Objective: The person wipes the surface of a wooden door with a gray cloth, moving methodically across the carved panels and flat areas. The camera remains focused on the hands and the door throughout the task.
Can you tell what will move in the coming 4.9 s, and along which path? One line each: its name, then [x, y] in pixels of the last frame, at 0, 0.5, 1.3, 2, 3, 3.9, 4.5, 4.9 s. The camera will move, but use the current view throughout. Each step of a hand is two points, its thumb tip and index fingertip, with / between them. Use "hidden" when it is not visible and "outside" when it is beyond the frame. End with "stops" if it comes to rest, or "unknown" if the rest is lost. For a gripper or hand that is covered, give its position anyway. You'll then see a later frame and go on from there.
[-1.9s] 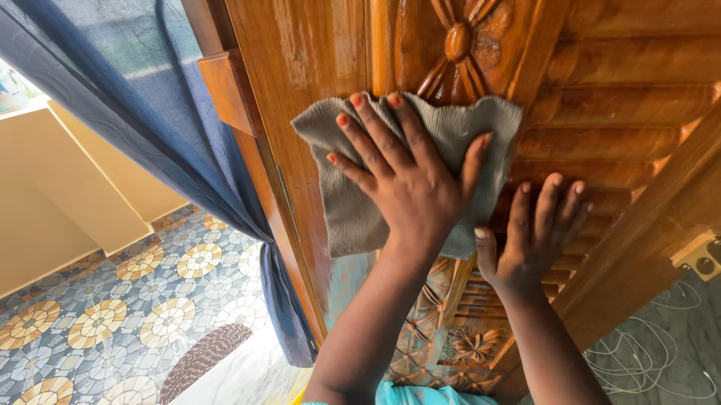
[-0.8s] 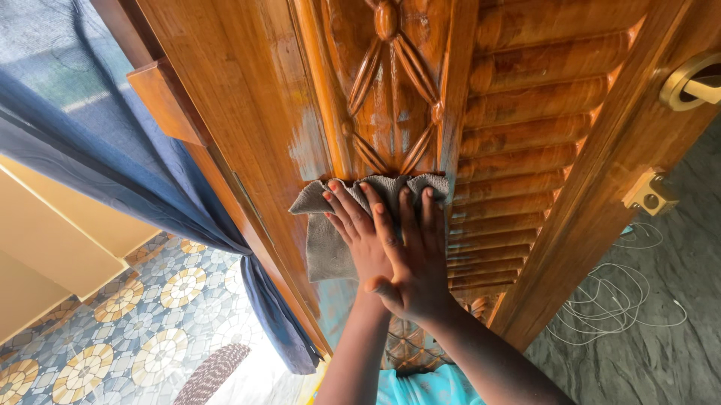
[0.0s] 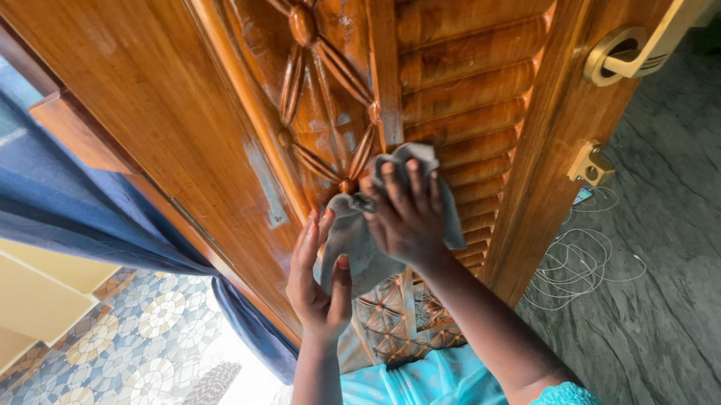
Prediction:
gray cloth: [389, 216] [493, 189] [520, 186] [439, 220] [539, 217] [440, 248] [543, 232] [486, 252]
left hand: [339, 258]/[314, 222] [369, 210]/[334, 182] [382, 229]/[347, 189] [378, 240]/[343, 195] [377, 268]/[352, 240] [384, 279]/[360, 241] stops
right hand: [367, 214]/[365, 178] [485, 164]/[499, 148] [485, 181]/[528, 132] [392, 224]/[430, 181] [509, 208]/[546, 175] [408, 257]/[426, 220] [519, 227]/[556, 194] [477, 228]/[500, 214]

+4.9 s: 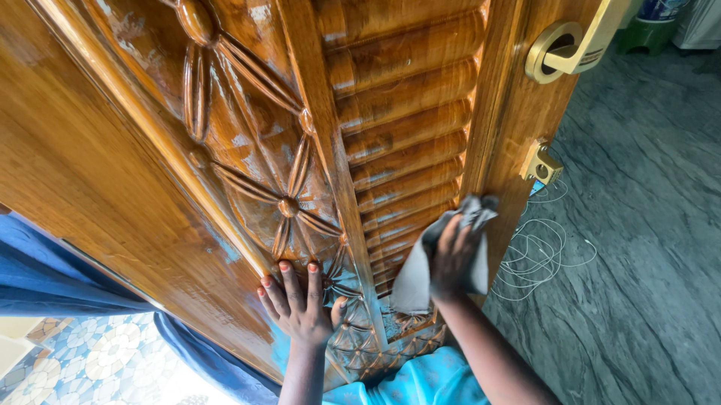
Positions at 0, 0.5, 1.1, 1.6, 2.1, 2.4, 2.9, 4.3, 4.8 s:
gray cloth: [446, 254] [382, 277] [506, 227] [492, 235] [401, 277] [463, 250] [489, 255] [479, 248] [437, 255]
left hand: [343, 297]/[312, 263] [345, 293]/[311, 264] [384, 296]/[361, 282] [384, 300]/[360, 285] [392, 318]/[356, 284] [391, 315]/[358, 286] [390, 314]/[361, 288] [389, 322]/[362, 289] [389, 326]/[358, 294]
right hand: [435, 231]/[455, 216] [353, 293]/[362, 257] [488, 222]/[518, 192] [498, 220]/[511, 196] [369, 290]/[377, 258] [427, 261]/[450, 225] [489, 230]/[512, 216] [463, 239]/[497, 212] [405, 251]/[436, 222]

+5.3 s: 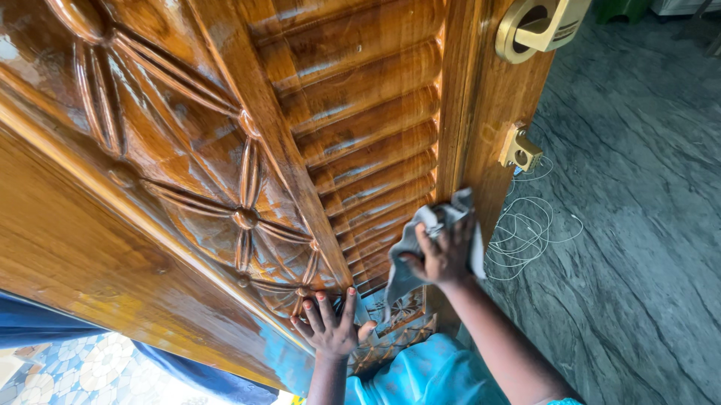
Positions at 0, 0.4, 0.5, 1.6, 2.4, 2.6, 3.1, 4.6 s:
gray cloth: [436, 244] [477, 223] [479, 221] [459, 258] [371, 271] [349, 279] [340, 282] [188, 247]
right hand: [402, 263]/[422, 225] [463, 199]/[500, 177] [470, 194]/[508, 174] [469, 230]/[483, 218] [340, 279]/[359, 244] [316, 294]/[325, 260] [341, 286]/[336, 253] [212, 263]/[191, 222]

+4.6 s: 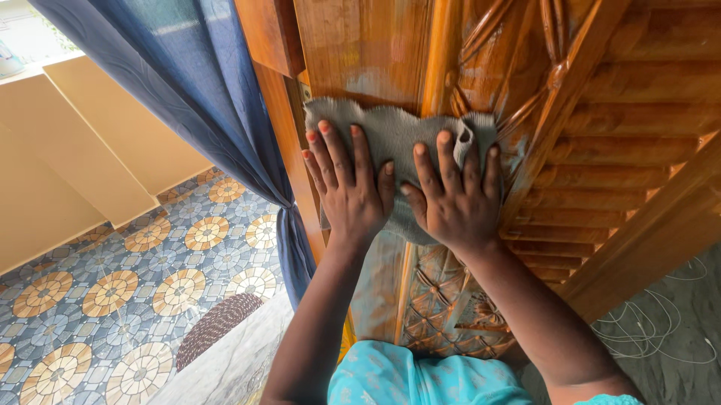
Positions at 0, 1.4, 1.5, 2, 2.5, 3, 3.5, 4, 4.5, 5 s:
gray cloth: [400, 163] [406, 247] [410, 252] [441, 208] [596, 145] [687, 193] [595, 261] [601, 264] [652, 233] [618, 223]
left hand: [389, 163]/[351, 129] [398, 252]/[383, 229] [400, 258]/[386, 236] [427, 215]/[417, 182] [581, 151]/[584, 95] [689, 199]/[707, 151] [575, 278]/[571, 246] [573, 274]/[576, 240] [636, 233]/[687, 201] [617, 228]/[645, 186]
right hand: [405, 186]/[420, 144] [406, 254]/[421, 229] [408, 261]/[424, 236] [441, 225]/[474, 183] [594, 167]/[680, 99] [719, 201]/outside [615, 268]/[658, 243] [607, 265]/[648, 241] [663, 229]/outside [632, 225]/[684, 177]

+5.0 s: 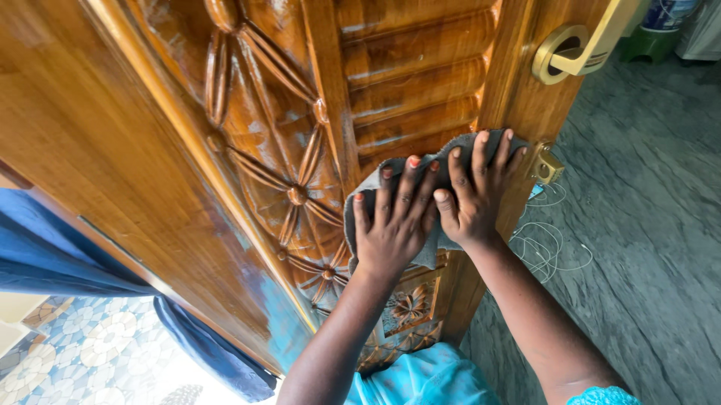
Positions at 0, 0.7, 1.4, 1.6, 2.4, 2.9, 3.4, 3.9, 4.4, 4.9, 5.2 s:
gray cloth: [430, 197] [293, 214] [273, 266] [288, 288] [292, 268] [276, 230] [317, 279] [326, 247] [353, 190] [376, 247] [381, 274]
left hand: [433, 200]/[432, 163] [294, 220]/[264, 180] [271, 277]/[241, 251] [290, 293]/[266, 273] [291, 268]/[266, 248] [271, 235]/[243, 208] [315, 287]/[295, 270] [337, 256]/[301, 227] [377, 209]/[333, 159] [392, 262]/[370, 228] [391, 285]/[372, 259]
right hand: [441, 195]/[454, 146] [286, 235]/[312, 159] [264, 286]/[267, 243] [283, 300]/[291, 262] [295, 273]/[297, 238] [283, 235]/[294, 189] [318, 282]/[317, 260] [328, 256]/[335, 210] [356, 208]/[357, 151] [387, 256]/[385, 223] [389, 281]/[384, 256]

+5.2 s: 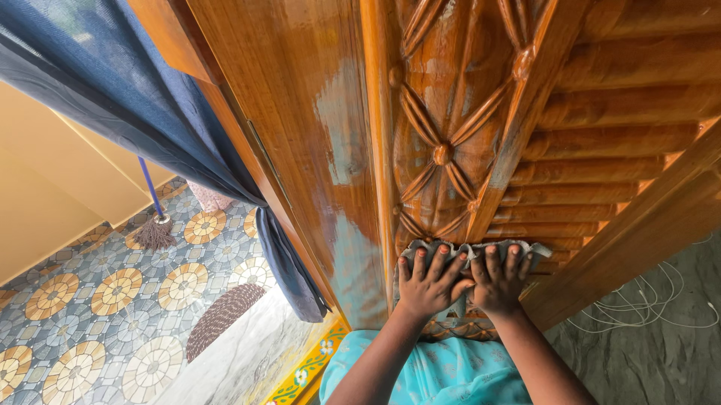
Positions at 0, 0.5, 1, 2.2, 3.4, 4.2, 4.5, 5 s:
gray cloth: [465, 268] [482, 212] [500, 205] [530, 190] [620, 172] [585, 248] [560, 268] [533, 257]
left hand: [473, 283]/[464, 250] [497, 231]/[481, 180] [513, 230]/[495, 173] [551, 226]/[538, 157] [669, 224]/[666, 132] [612, 283]/[600, 226] [576, 297]/[565, 255] [560, 281]/[546, 231]
right hand: [468, 277]/[475, 250] [480, 225]/[501, 182] [503, 220]/[518, 166] [531, 214]/[558, 152] unknown

